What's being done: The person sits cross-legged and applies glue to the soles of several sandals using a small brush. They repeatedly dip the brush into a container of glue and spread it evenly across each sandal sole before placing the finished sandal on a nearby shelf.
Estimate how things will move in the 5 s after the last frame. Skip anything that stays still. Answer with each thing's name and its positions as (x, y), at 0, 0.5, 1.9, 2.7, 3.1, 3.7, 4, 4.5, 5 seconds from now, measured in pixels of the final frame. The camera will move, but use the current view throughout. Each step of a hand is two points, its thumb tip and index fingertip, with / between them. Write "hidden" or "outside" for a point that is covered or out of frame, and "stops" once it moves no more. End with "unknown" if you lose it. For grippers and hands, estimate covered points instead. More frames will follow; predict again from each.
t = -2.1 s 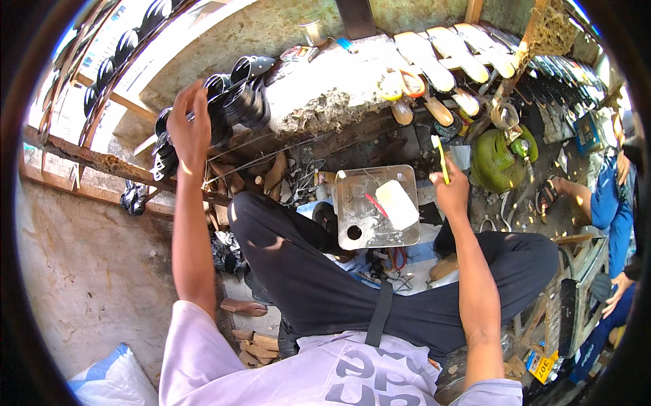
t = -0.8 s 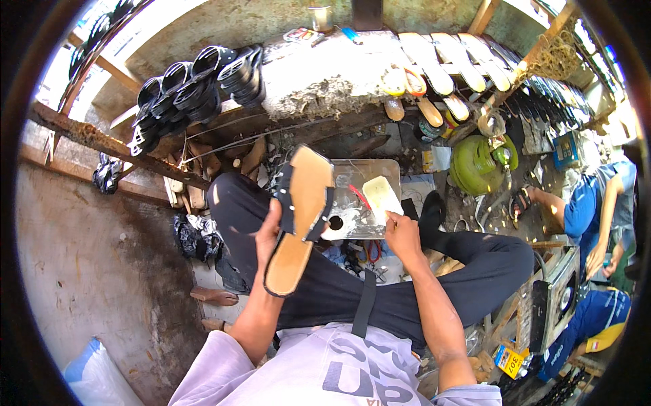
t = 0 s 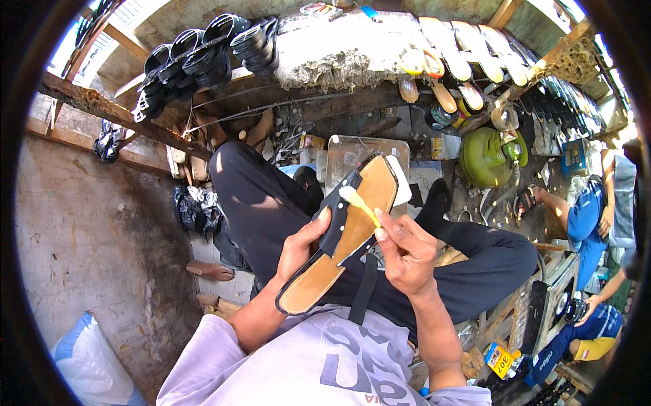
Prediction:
yellow toothbrush: (366, 210) (343, 246) (403, 209) (373, 189) (400, 194) (356, 201) (340, 231) (338, 251) (376, 237)
black studded sandal with tan sole: (339, 233) (333, 227) (338, 242) (302, 208) (288, 202) (343, 183) (341, 184) (352, 209) (336, 204)
left hand: (316, 212)/(347, 208) (310, 200)/(342, 191) (317, 221)/(347, 224) (281, 188)/(306, 180) (264, 188)/(286, 173) (307, 176)/(327, 164) (308, 173)/(333, 162) (337, 187)/(360, 182) (331, 210)/(347, 197)
right hand: (377, 233)/(377, 210) (364, 265)/(355, 247) (414, 238)/(417, 216) (385, 208)/(381, 195) (405, 208)/(405, 195) (368, 228)/(364, 202) (360, 256)/(353, 233) (365, 266)/(351, 250) (391, 251)/(380, 233)

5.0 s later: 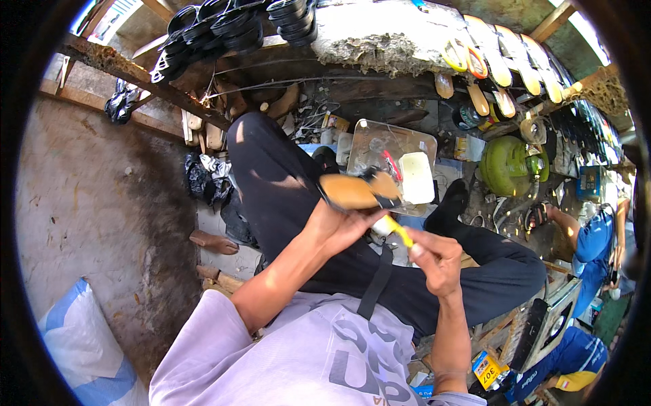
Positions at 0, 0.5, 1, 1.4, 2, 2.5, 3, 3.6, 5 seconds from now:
yellow toothbrush: (400, 231) (412, 200) (382, 209) (374, 235) (416, 192) (415, 179) (402, 208) (377, 260) (420, 192)
black studded sandal with tan sole: (360, 191) (335, 200) (357, 229) (358, 229) (357, 241) (350, 235) (363, 210) (369, 221) (314, 173)
left hand: (354, 196)/(373, 185) (304, 188)/(316, 200) (328, 216)/(331, 231) (335, 221)/(338, 235) (333, 226)/(335, 239) (318, 209)/(347, 204) (332, 213)/(348, 189) (341, 216)/(355, 190) (276, 189)/(298, 165)
right hand: (412, 248)/(404, 227) (417, 229)/(415, 198) (397, 237)/(395, 210) (401, 255)/(389, 235) (420, 221)/(424, 194) (419, 199)/(419, 182) (416, 235)/(404, 213) (398, 269)/(393, 251) (424, 211)/(423, 196)

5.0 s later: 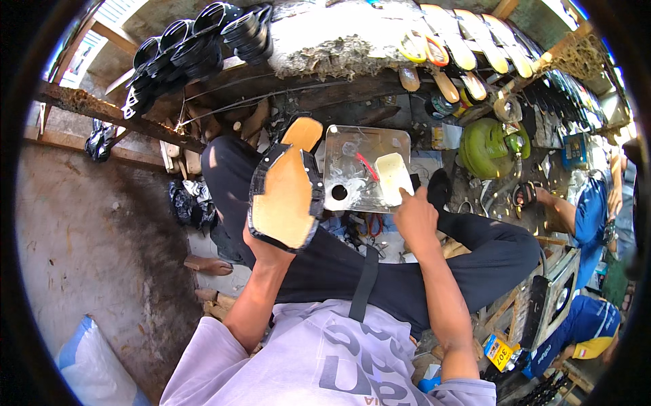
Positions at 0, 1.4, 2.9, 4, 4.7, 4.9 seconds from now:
yellow toothbrush: (400, 189) (339, 224) (351, 198) (361, 183) (408, 143) (405, 94)
black studded sandal with tan sole: (287, 187) (348, 213) (348, 190) (329, 188) (367, 117) (381, 87)
left hand: (251, 208)/(270, 182) (366, 211)/(353, 160) (362, 188)/(326, 131) (327, 187)/(295, 142) (287, 152)/(310, 150) (296, 156)/(317, 152)
right hand: (406, 207)/(403, 192) (365, 245)/(353, 223) (365, 228)/(362, 199) (374, 212)/(372, 189) (395, 155)/(396, 155) (386, 101)/(386, 101)

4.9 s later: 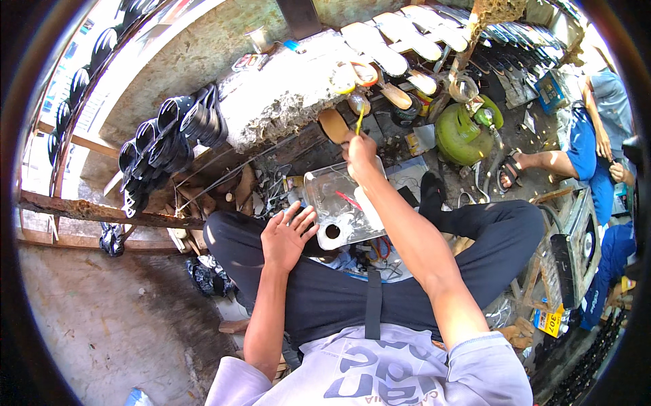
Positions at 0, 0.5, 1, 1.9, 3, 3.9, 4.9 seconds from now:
yellow toothbrush: (360, 120) (348, 111) (363, 144) (386, 204) (342, 238) (332, 283) (351, 239)
black studded sandal with tan sole: (176, 111) (176, 111) (176, 111) (150, 87) (322, 264) (320, 266) (323, 271)
left hand: (280, 213)/(299, 203) (282, 211)/(300, 204) (216, 162)/(220, 153) (155, 96)/(155, 112) (297, 241)/(327, 230) (293, 240)/(325, 232) (297, 248)/(327, 243)
right hand: (345, 134)/(346, 134) (334, 118)/(334, 119) (365, 157)/(363, 159) (393, 219)/(392, 206) (366, 256)/(352, 237) (362, 287)/(347, 272) (378, 260)/(365, 243)

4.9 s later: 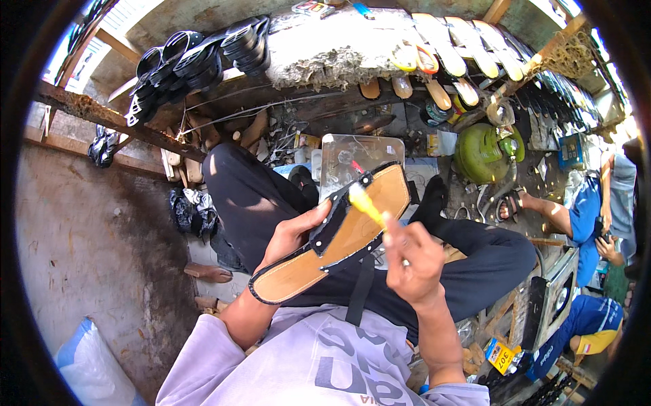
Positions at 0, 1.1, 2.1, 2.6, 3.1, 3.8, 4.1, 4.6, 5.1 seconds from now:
yellow toothbrush: (372, 210) (395, 199) (334, 232) (328, 253) (369, 228) (393, 217) (375, 189) (352, 230) (392, 199)
black studded sandal with tan sole: (332, 234) (293, 205) (336, 183) (347, 211) (331, 216) (293, 202) (328, 234) (336, 241) (340, 253)
left hand: (311, 203)/(343, 207) (274, 189)/(297, 177) (291, 172)/(321, 159) (323, 183)/(346, 187) (318, 198)/(335, 196) (259, 188)/(277, 185) (298, 216)/(303, 232) (312, 230)/(315, 244) (316, 243)/(315, 257)
right hand: (392, 239)/(387, 218) (401, 214)/(398, 200) (355, 258)/(347, 236) (362, 264)/(347, 247) (387, 243)/(376, 227) (400, 221)/(395, 210) (392, 219)/(386, 191) (377, 250)/(366, 227) (397, 233)/(395, 205)

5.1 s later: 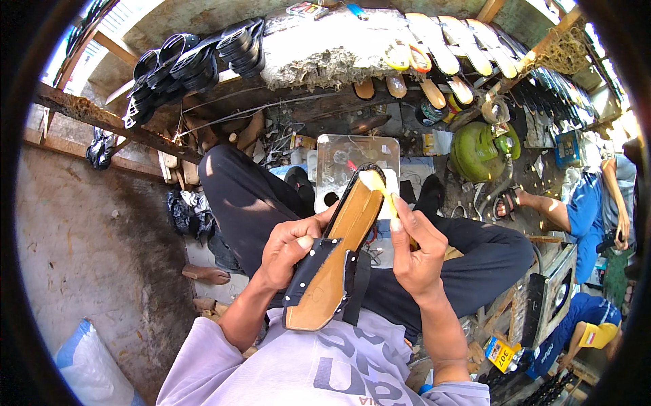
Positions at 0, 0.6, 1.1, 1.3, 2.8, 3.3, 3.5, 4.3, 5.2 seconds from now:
yellow toothbrush: (386, 197) (371, 191) (383, 198) (387, 212) (358, 261) (368, 215) (378, 214) (398, 209) (385, 216)
black studded sandal with tan sole: (334, 250) (333, 243) (317, 235) (320, 219) (334, 234) (346, 250) (346, 253) (303, 195) (296, 200)
left hand: (310, 241)/(310, 255) (315, 231)/(315, 246) (286, 218)/(306, 207) (292, 220)/(303, 200) (314, 224)/(319, 201) (326, 256)/(336, 223) (326, 254)/(338, 229) (280, 221)/(288, 183) (306, 199)/(269, 168)
right hand: (391, 231)/(389, 202) (384, 222)/(383, 195) (391, 216)/(387, 200) (393, 218)/(389, 206) (376, 272)/(364, 255) (383, 243)/(377, 222) (392, 238)/(385, 217) (398, 212)/(393, 218) (388, 218)/(383, 212)

